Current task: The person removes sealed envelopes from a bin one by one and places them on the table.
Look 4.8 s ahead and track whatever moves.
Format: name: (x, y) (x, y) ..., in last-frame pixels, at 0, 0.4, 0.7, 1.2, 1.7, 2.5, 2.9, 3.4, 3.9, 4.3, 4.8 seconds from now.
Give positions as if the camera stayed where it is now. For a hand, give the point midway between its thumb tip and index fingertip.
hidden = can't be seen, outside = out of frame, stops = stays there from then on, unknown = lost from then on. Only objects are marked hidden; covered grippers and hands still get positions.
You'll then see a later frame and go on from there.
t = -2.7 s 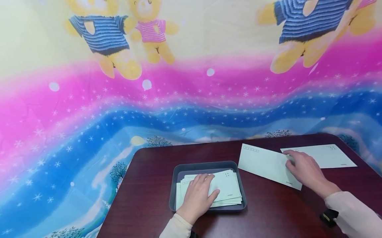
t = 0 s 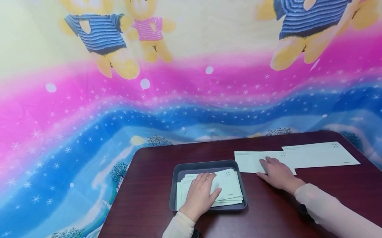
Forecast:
left hand: (220, 182) (215, 181) (214, 180) (214, 180) (211, 180) (201, 177) (196, 178) (193, 178) (190, 177) (187, 178) (176, 176)
right hand: (262, 167) (258, 166) (256, 166) (256, 164) (250, 167) (239, 170) (231, 175) (223, 181) (221, 181) (222, 177) (223, 172)

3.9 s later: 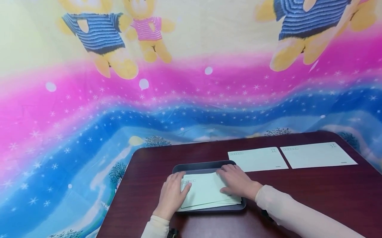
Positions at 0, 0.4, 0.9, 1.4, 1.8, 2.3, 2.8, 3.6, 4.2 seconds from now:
pale green envelope: (209, 188) (210, 187) (210, 186) (210, 187) (209, 187) (207, 188) (204, 189) (201, 190) (201, 187)
gray plastic tray: (207, 186) (207, 186) (207, 187) (208, 188) (206, 189) (203, 190) (200, 192) (196, 195) (196, 196)
left hand: (189, 178) (186, 178) (175, 177) (173, 185) (171, 187) (167, 186) (164, 188) (161, 189) (165, 180)
right hand: (220, 182) (221, 177) (222, 173) unknown

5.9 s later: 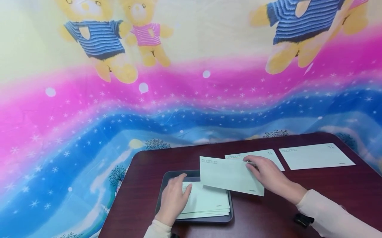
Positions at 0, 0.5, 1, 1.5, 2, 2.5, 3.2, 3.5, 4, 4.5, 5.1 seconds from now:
pale green envelope: (231, 175) (245, 176) (257, 176) (267, 175) (278, 179) (286, 179) (296, 178) (301, 176) (308, 174) (315, 170) (321, 168)
left hand: (191, 180) (200, 181) (207, 182) (215, 182) (221, 184) (227, 186) (234, 190) (237, 191) (243, 192) stops
right hand: (246, 164) (262, 166) (274, 165) (285, 164) (297, 168) (305, 168) (312, 166) (316, 164) (321, 162) (330, 159) (338, 157)

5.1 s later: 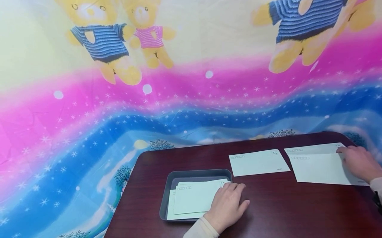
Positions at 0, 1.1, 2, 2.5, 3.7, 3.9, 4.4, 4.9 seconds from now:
left hand: (249, 193) (249, 194) (250, 195) (248, 193) (242, 185) (240, 184) (236, 182) (229, 181)
right hand: (346, 157) (342, 155) (335, 159) (323, 157) (300, 161) (294, 162) (279, 166) (272, 170)

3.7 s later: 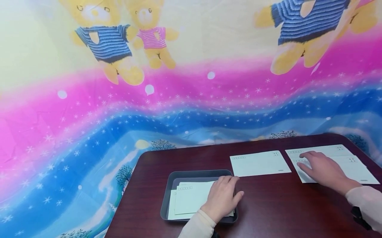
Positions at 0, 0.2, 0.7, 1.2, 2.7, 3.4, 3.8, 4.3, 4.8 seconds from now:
left hand: (243, 185) (241, 185) (237, 183) (230, 182) (212, 184) (202, 189) (199, 190) (196, 190) (195, 189)
right hand: (302, 162) (296, 163) (280, 167) (273, 171) (250, 185) (238, 196) (231, 200) (224, 200) (220, 198)

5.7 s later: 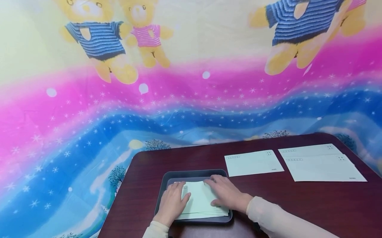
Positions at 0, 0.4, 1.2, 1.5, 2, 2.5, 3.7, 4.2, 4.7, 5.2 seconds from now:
pale green envelope: (199, 198) (199, 196) (199, 196) (200, 194) (200, 188) (202, 183) (210, 178) (216, 177) (223, 175) (231, 175)
left hand: (189, 188) (188, 187) (188, 187) (187, 186) (187, 185) (187, 185) (191, 183) (194, 184) (197, 186) (203, 187)
right hand: (209, 193) (209, 189) (210, 185) (210, 180) (210, 174) (212, 170) (221, 165) (228, 164) (237, 162) (245, 162)

